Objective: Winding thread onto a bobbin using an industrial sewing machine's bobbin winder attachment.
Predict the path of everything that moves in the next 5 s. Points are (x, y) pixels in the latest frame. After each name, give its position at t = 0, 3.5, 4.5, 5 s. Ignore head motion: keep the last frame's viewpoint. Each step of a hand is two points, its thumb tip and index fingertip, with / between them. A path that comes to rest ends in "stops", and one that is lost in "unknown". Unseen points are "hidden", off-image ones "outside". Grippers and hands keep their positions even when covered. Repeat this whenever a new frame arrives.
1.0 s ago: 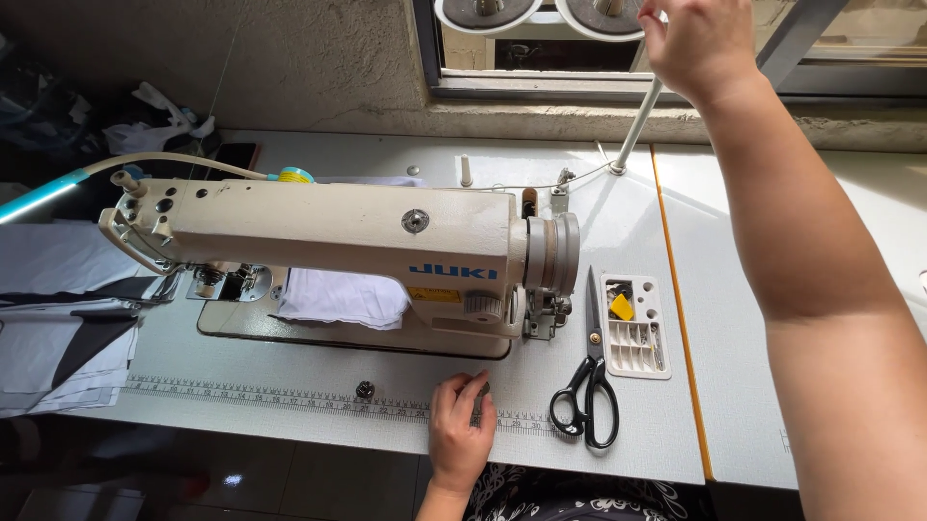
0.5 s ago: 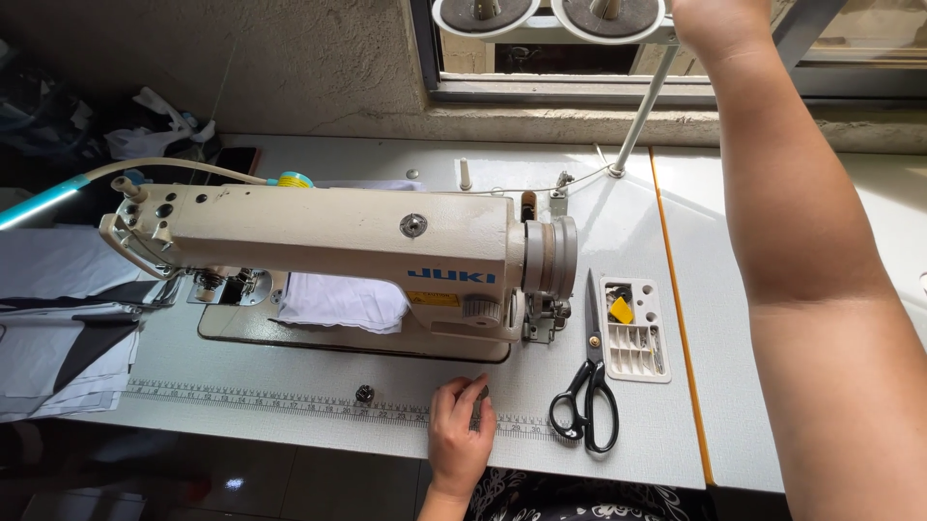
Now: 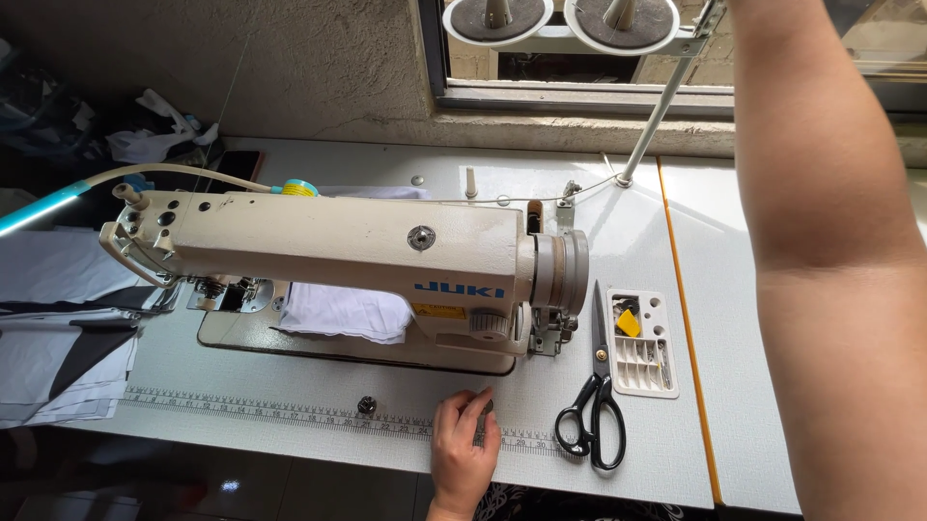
right hand: (783, 20)/(773, 11) (639, 86)/(647, 89) (784, 227)/(781, 225) unknown

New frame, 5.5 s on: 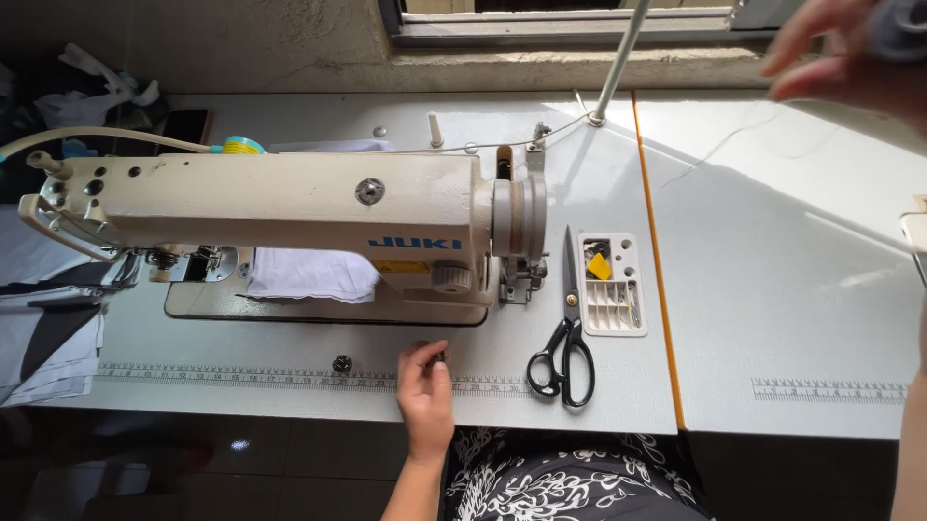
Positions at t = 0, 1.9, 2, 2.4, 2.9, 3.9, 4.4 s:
small metal bobbin: (437, 357) hidden hidden (596, 329) (596, 342) (595, 367) (582, 359)
thin thread strand: (742, 130) (619, 184) (622, 199) (620, 286) hidden hidden (608, 363)
left hand: (440, 364)/(446, 347) (623, 242)/(639, 235) (625, 279)/(646, 272) (600, 301)/(630, 295) (566, 300)/(590, 300) (605, 392)/(623, 347) (592, 367)/(575, 347)

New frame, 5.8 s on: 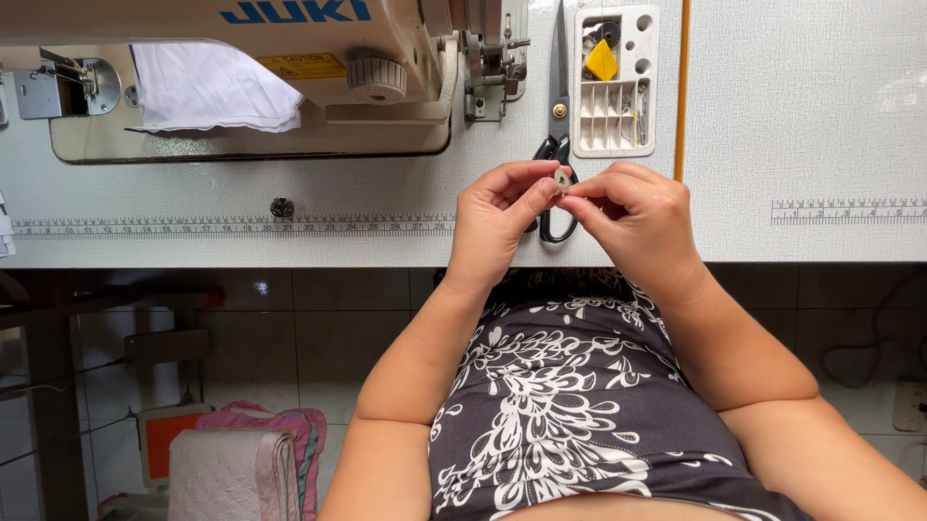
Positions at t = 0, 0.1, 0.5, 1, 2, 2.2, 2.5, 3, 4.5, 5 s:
small metal bobbin: (562, 179) (564, 182) (559, 182) (558, 188) (565, 191) (561, 187) (575, 196) (570, 186) (565, 184) (562, 184)
left hand: (557, 180)/(556, 159) (558, 180)/(555, 156) (547, 177)/(558, 162) (560, 189)/(559, 179) (566, 199)/(565, 192) (555, 187)/(554, 182) (571, 196)/(568, 187) (564, 184)/(561, 171) (561, 181)/(556, 172) (558, 182)/(552, 173)
right hand: (569, 191)/(569, 194) (568, 193)/(568, 196) (568, 193)/(570, 197) (568, 194)/(567, 198) (578, 173)/(581, 177) (575, 203)/(572, 208) (590, 180)/(586, 182) (588, 202)/(583, 205) (572, 211)/(574, 213) (581, 211)/(581, 219)

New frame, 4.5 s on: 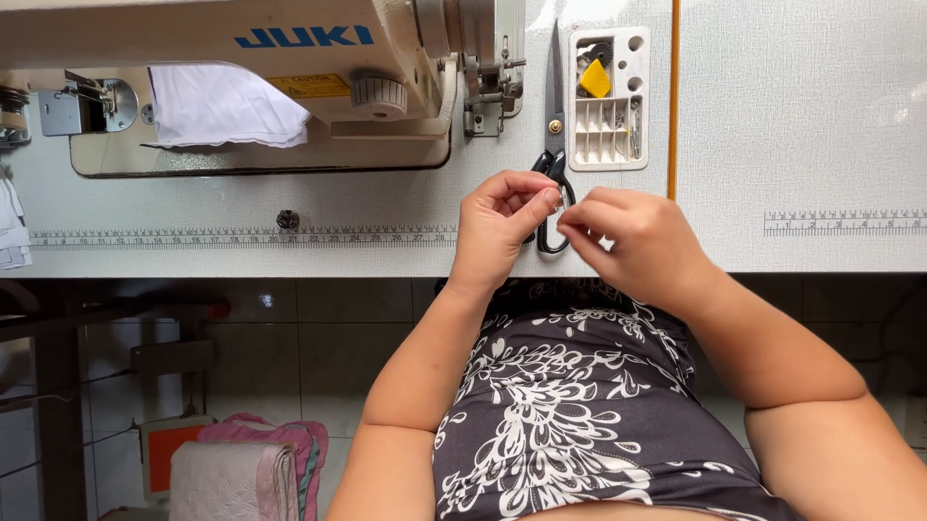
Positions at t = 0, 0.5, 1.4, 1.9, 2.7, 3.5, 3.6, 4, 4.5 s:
small metal bobbin: (559, 195) (556, 196) (555, 192) (553, 190) (551, 189) (534, 59) stops
left hand: (556, 192)/(550, 184) (552, 194)/(547, 185) (550, 188)/(546, 181) (547, 186)/(543, 180) (545, 184)/(540, 176) (460, 192)/(468, 181) (464, 190)/(469, 178) (466, 188)/(474, 177) (485, 137)/(463, 100)
right hand: (566, 222)/(567, 224) (575, 221)/(574, 229) (566, 225)/(570, 231) (568, 225)/(571, 229) (566, 198)/(558, 166) (533, 70)/(529, 46) stops

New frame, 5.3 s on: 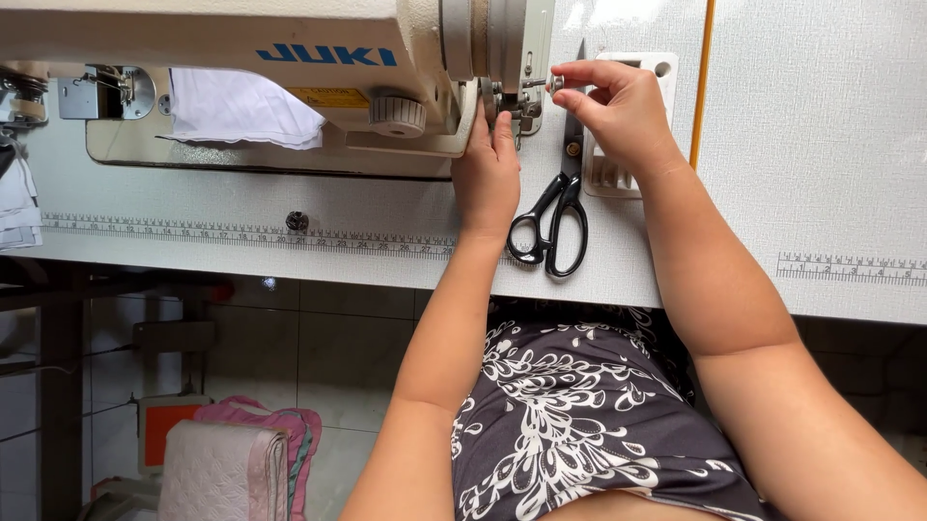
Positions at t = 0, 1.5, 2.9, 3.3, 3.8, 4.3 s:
left hand: (504, 119)/(486, 92) (496, 148)/(475, 130) (500, 117)/(484, 96) stops

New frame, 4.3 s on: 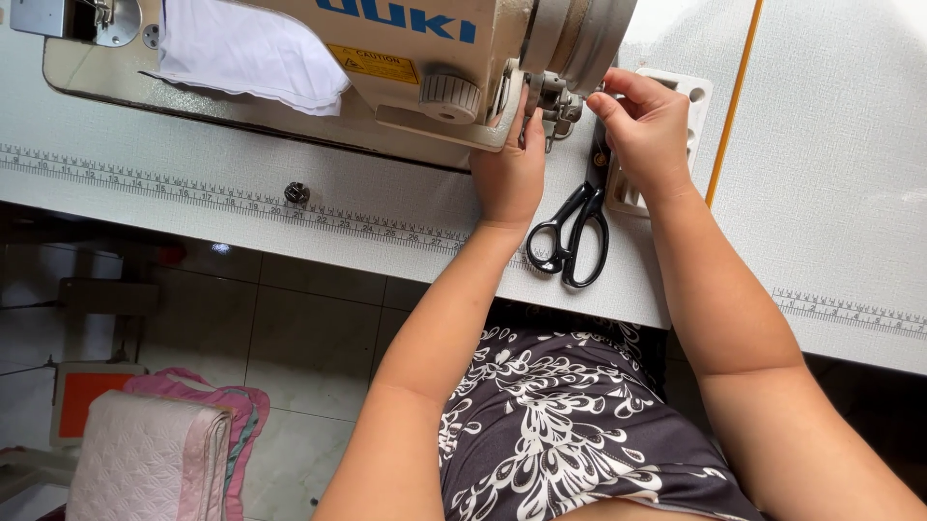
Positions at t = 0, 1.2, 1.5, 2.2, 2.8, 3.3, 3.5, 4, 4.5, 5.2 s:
small metal bobbin: (598, 90) hidden hidden (584, 107) (584, 114) stops
left hand: (537, 114)/(525, 86) (538, 115)/(525, 85) (537, 114)/(525, 85) (534, 125)/(523, 95) (536, 185)/(512, 175) (569, 160)/(563, 132) (582, 171)/(569, 143) (550, 139)/(523, 91) (535, 133)/(528, 85) (539, 134)/(527, 98)
right hand: (592, 97)/(596, 78) (588, 94)/(584, 89) (589, 113)/(598, 69) (574, 127)/(580, 96) (589, 133)/(584, 101) (585, 124)/(584, 101) (587, 124)/(586, 100) (649, 52)/(618, 49) outside/(589, 24) (646, 33)/(640, 13)

